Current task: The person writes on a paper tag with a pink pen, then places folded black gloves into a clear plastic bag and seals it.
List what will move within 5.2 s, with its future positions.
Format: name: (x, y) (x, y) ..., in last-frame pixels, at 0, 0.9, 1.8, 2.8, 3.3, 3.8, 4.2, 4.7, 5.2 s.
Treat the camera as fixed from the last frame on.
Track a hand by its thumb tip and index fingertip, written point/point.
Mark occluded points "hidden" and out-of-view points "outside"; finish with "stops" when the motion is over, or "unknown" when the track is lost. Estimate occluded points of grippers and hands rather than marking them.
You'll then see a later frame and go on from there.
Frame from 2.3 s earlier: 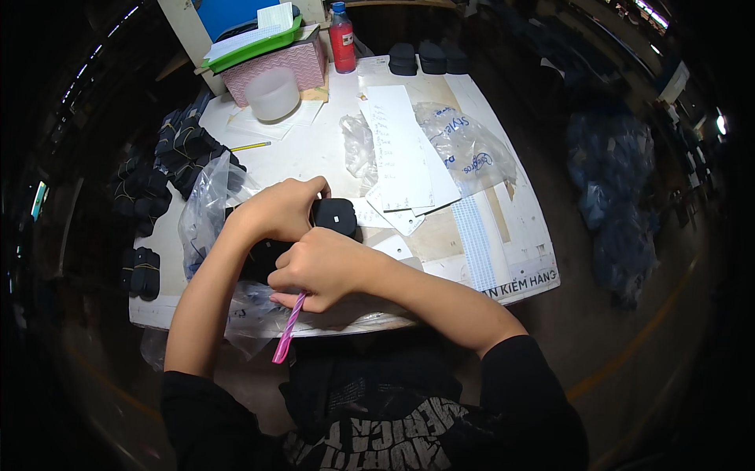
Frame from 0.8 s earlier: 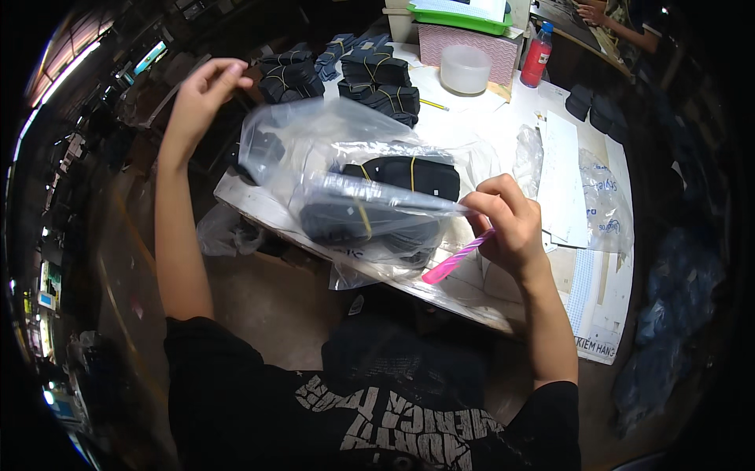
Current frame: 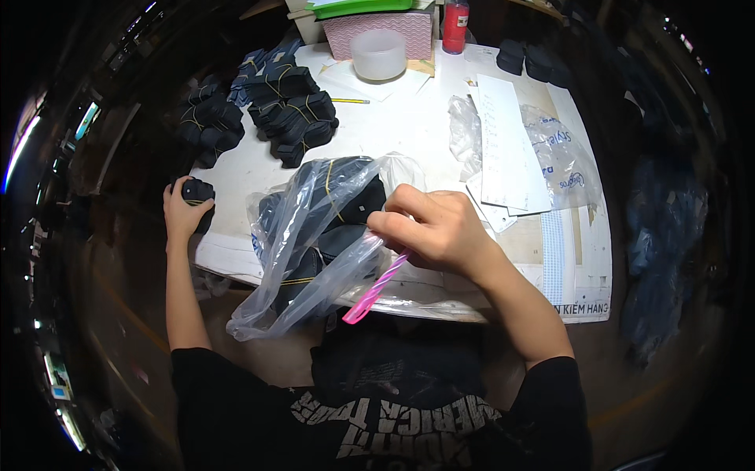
pink pen: (376, 288) (409, 260) (408, 124) (411, 2) (526, 34) (406, 205) (398, 236) (403, 236) (322, 240)
clear plastic bag with blue print: (319, 241) (359, 227) (286, 224) (229, 178) (229, 191) (254, 293) (227, 256) (277, 244) (273, 251)
banded bundle of black gloves: (197, 201) (299, 238) (234, 220) (142, 198) (190, 235) hidden hidden hidden hidden
left hand: (209, 202)/(188, 177) (322, 278)/(302, 182) (238, 247)/(206, 233) (92, 136)/(84, 141) (77, 146)/(84, 149) (152, 190)/(198, 155) (319, 264)/(312, 216) (202, 199)/(244, 200) (290, 243)/(289, 221)
right hand: (383, 235)/(378, 221) (403, 205)/(405, 200) (395, 95)/(361, 86) (387, 26)/(385, 15) (451, 56)/(441, 51) (343, 184)/(346, 167) (349, 263)/(363, 188) (408, 189)/(346, 175) (291, 275)/(304, 218)

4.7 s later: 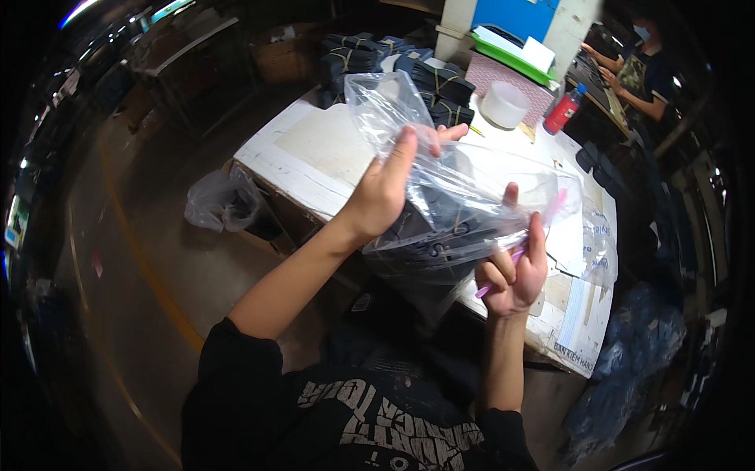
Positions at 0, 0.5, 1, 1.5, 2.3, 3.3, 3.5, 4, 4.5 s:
pink pen: (523, 245) (489, 220) (502, 193) (523, 212) (400, 241) (542, 190) (577, 183) (542, 262) (474, 261)
clear plastic bag with blue print: (439, 206) (439, 209) (450, 220) (445, 227) (447, 219) (436, 231) (437, 231) (427, 224) (427, 228)
paper tag: hidden hidden (548, 244) (548, 244) (548, 244) (519, 199) (530, 168) (487, 175) (456, 212)
left hand: (409, 133)/(441, 157) (465, 210)/(463, 194) (455, 238)/(464, 222) (458, 228)/(453, 171) (421, 203)/(424, 182) (400, 205)/(415, 175) (380, 184)/(403, 151) (361, 191)/(370, 106) (368, 208)/(384, 120)
right hand: (537, 216)/(506, 186) (459, 234)/(472, 198) (459, 219)/(443, 209) (493, 206)/(453, 224) (430, 249)/(423, 205) (527, 202)/(527, 196) (551, 178)/(553, 173) (522, 203)/(534, 185) (488, 232)/(492, 223)

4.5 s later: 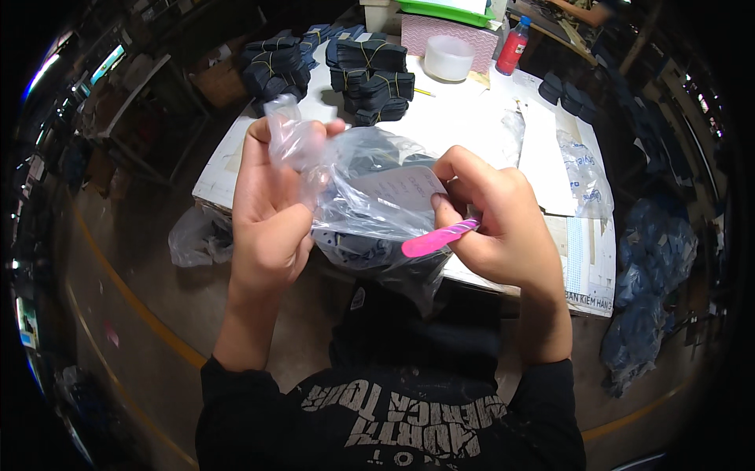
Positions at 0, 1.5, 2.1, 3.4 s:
pink pen: (440, 238) (392, 232) (511, 104) (581, 128)
clear plastic bag with blue print: (372, 218) (381, 203) (377, 179) (455, 157)
paper tag: (399, 192) hidden (358, 238) (463, 205)
left hand: (303, 216)/(289, 119) (352, 74)/(355, 111) (239, 82)/(274, 77) (486, 80)/(503, 72)
right hand: (447, 201)/(448, 190) (421, 237)/(426, 235) (492, 112)/(473, 101) (557, 113)/(548, 111)

